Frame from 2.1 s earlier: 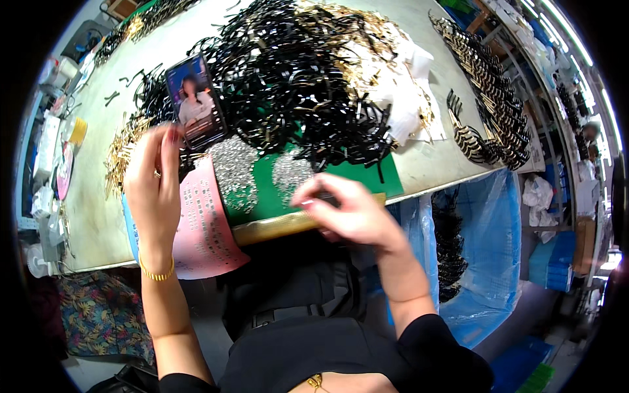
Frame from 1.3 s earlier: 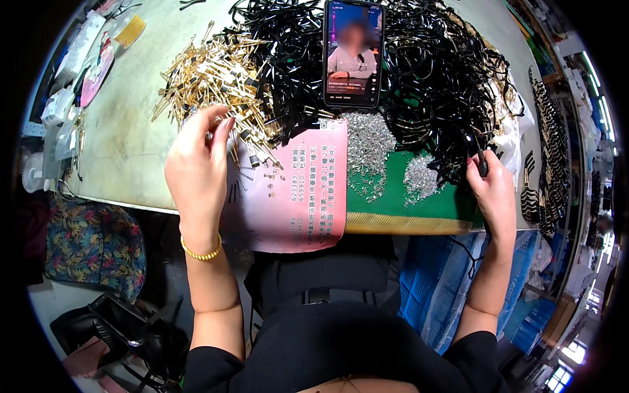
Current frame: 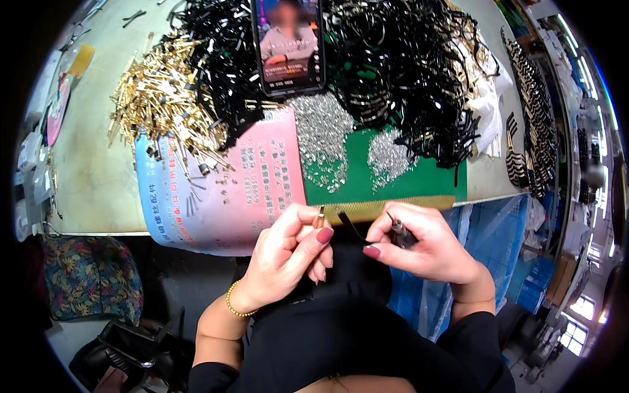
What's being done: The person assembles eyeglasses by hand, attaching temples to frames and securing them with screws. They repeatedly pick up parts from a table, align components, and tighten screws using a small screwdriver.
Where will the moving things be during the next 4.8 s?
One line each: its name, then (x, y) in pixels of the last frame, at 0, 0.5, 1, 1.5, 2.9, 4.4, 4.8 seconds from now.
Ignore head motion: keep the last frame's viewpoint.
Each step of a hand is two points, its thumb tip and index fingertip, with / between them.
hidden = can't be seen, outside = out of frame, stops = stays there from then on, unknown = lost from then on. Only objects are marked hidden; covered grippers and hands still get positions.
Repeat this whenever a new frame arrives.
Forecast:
black electric screwdriver: (401, 234) (416, 242) (412, 251) hidden (392, 243) (443, 203) (421, 224)
black eyeglass temple: (352, 227) (359, 218) (364, 223) (338, 151) (346, 171) hidden (351, 295)
left hand: (319, 230)/(326, 214) (329, 242)/(344, 211) (331, 246)/(348, 222) (325, 199)/(324, 169) (315, 211)/(320, 186) (212, 210)/(219, 189) (359, 249)/(361, 238)
right hand: (369, 252)/(370, 239) (389, 230)/(381, 209) (396, 235)/(387, 221) (402, 210)/(387, 183) (357, 229)/(345, 196) (416, 196)/(422, 193) (390, 225)/(391, 220)

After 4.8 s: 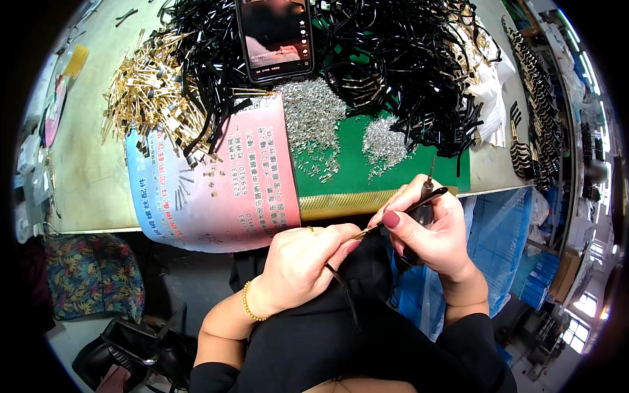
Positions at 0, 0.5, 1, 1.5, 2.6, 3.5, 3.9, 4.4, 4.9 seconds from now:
black electric screwdriver: (421, 216) (412, 205) hidden hidden (403, 233) (437, 58) hidden hidden hidden
black eyeglass temple: (346, 293) (317, 266) (277, 236) (277, 240) (310, 237) (195, 218) (165, 299) (231, 252) (150, 178)
black eyeglass temple: (418, 203) (339, 185) (306, 154) (322, 147) (332, 146) (171, 130) (89, 252) (196, 146) (141, 148)
black eyeglass frame front: hidden hidden hidden hidden hidden hidden (278, 172) (277, 194) (277, 194)
left hand: (355, 243)/(356, 232) (326, 225)/(327, 212) (315, 200)/(318, 188) (316, 198)/(322, 186) (318, 198)/(320, 177) (210, 165)/(215, 143) (163, 216)/(151, 185) (237, 177)/(245, 156) (208, 156)/(210, 137)
right hand: (386, 218)/(388, 212) (391, 210)/(394, 183) (401, 203)/(381, 176) (398, 200)/(378, 175) (363, 206)/(342, 177) (404, 51)/(415, 60) (330, 235)/(329, 224) (379, 206)/(356, 179) (379, 207)/(346, 179)

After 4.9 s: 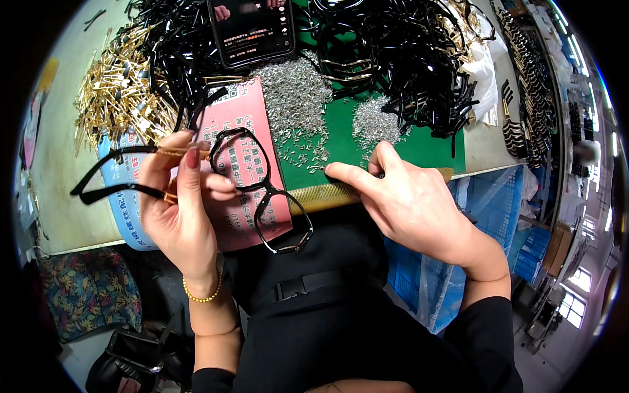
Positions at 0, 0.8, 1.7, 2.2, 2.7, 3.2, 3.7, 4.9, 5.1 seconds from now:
black electric screwdriver: hidden (333, 179) (324, 173) (323, 172) (329, 174) (321, 180) (324, 175) (367, 180) (371, 175)
black eyeglass temple: (123, 189) (199, 155) (208, 150) (214, 147) (212, 145) (211, 147) (213, 143) (151, 194) (163, 219)
black eyeglass temple: (110, 157) (203, 135) (209, 129) (220, 121) (214, 119) (215, 115) (215, 112) (164, 72) (164, 72)
black eyeglass frame front: (263, 190) (282, 237) (279, 236) (276, 238) (270, 243) (266, 244) (267, 245) (251, 161) (251, 161)
left hand: (184, 156)/(184, 134) (244, 166)/(246, 152) (245, 168)/(246, 156) (250, 167)/(252, 155) (248, 164)/(251, 146) (247, 161)/(252, 143) (248, 160)/(252, 148) (194, 200)/(189, 190) (248, 241)/(238, 245)
right hand: (374, 194)/(337, 166) (340, 200)/(282, 181) (331, 190)/(276, 171) (330, 185)/(275, 172) (329, 187)/(276, 172) (322, 192)/(275, 180) (326, 185)/(276, 171) (364, 192)/(314, 166) (362, 197)/(311, 168)

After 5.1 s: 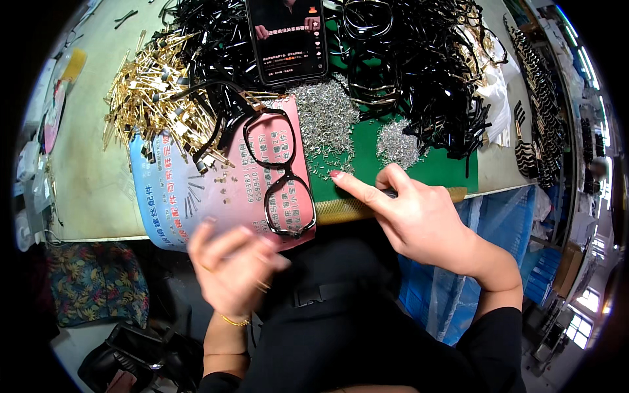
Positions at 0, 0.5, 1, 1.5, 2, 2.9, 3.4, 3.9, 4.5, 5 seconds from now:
black electric screwdriver: (391, 192) (404, 190) (417, 188) (429, 187) (427, 184) (454, 141) (469, 115) (461, 186) (464, 207) (438, 214)
black eyeglass temple: (193, 218) (227, 282) (256, 291) (241, 283) (247, 279) (105, 217) (73, 194) stops
black eyeglass temple: (208, 84) (198, 72) (180, 81) (172, 85) (178, 88) (59, 172) (90, 147) stops
black eyeglass frame front: (281, 172) (270, 153) (266, 154) (265, 154) (266, 153) (104, 212) (93, 207) stops
black eyeglass temple: hidden hidden hidden hidden hidden hidden hidden hidden (458, 214) (432, 209)
left hand: (272, 246)/(264, 248) (288, 234)/(272, 229) (278, 227)/(280, 223) (275, 226)/(274, 225) (272, 221)/(274, 222) (82, 191)/(86, 187) (152, 155)/(151, 150) (175, 148)/(164, 133) (214, 177)/(220, 149) (365, 238)/(376, 223)
right hand: (381, 211)/(337, 182) (352, 227)/(310, 202) (353, 230)/(313, 207) (340, 222)/(313, 200) (328, 216)/(312, 202) (415, 132)/(414, 126) (434, 110)/(440, 106) (436, 180)/(444, 177) (427, 210)/(441, 203) (397, 216)/(416, 205)

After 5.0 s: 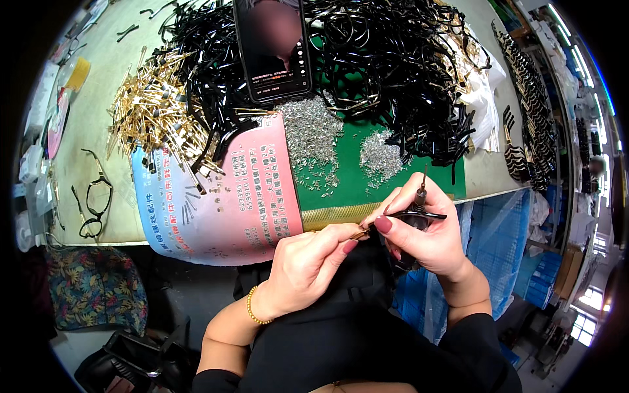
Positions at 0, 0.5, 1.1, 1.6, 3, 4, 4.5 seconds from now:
black electric screwdriver: (417, 218) (419, 221) hidden hidden (283, 140) (386, 260) (401, 237)
black eyeglass temple: (413, 214) (410, 223) (323, 141) (328, 154) (206, 157) (340, 309) (348, 301)
left hand: (350, 244)/(359, 229) (355, 244)/(360, 236) (319, 202)/(322, 191) (312, 206)/(319, 192) (199, 177)/(185, 187) (319, 258)/(334, 243) (320, 259)/(333, 242)
right hand: (377, 221)/(395, 210) (379, 229)/(391, 218) (397, 206)/(375, 179) (385, 213)/(360, 186) (272, 154)/(269, 134) (377, 264)/(366, 251) (381, 241)/(383, 229)

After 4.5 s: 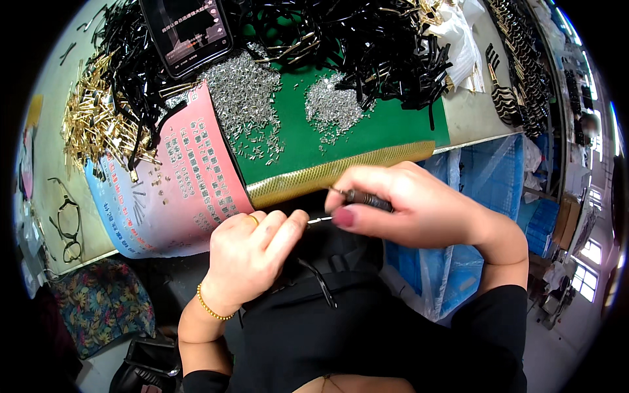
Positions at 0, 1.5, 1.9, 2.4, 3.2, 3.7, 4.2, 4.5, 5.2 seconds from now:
black electric screwdriver: (371, 201) (386, 219) (395, 224) (432, 115) outside (328, 165) hidden hidden hidden
black eyeglass temple: (320, 280) (250, 228) (305, 237) (139, 209) (169, 231) (117, 275) (213, 236) (192, 172) (110, 165)
black eyeglass temple: (322, 220) (285, 119) (304, 133) (126, 130) (143, 143) (76, 242) (203, 136) (203, 102) (92, 145)
black eyeglass frame front: hidden hidden hidden hidden hidden (264, 211) (239, 187) (231, 184) (226, 177)
left hand: (283, 235)/(294, 214) (285, 180)/(287, 158) (281, 186)/(283, 158) (165, 169)/(168, 147) (176, 174)/(176, 153) (122, 222)/(115, 190) (209, 155)/(213, 140) (205, 142)/(216, 132) (147, 144)/(149, 128)
right hand: (344, 210)/(350, 193) (332, 186)/(303, 155) (343, 193)/(321, 162) outside outside (273, 220)/(276, 196) (321, 213)/(293, 187) (337, 178)/(289, 156) (328, 168)/(276, 142)

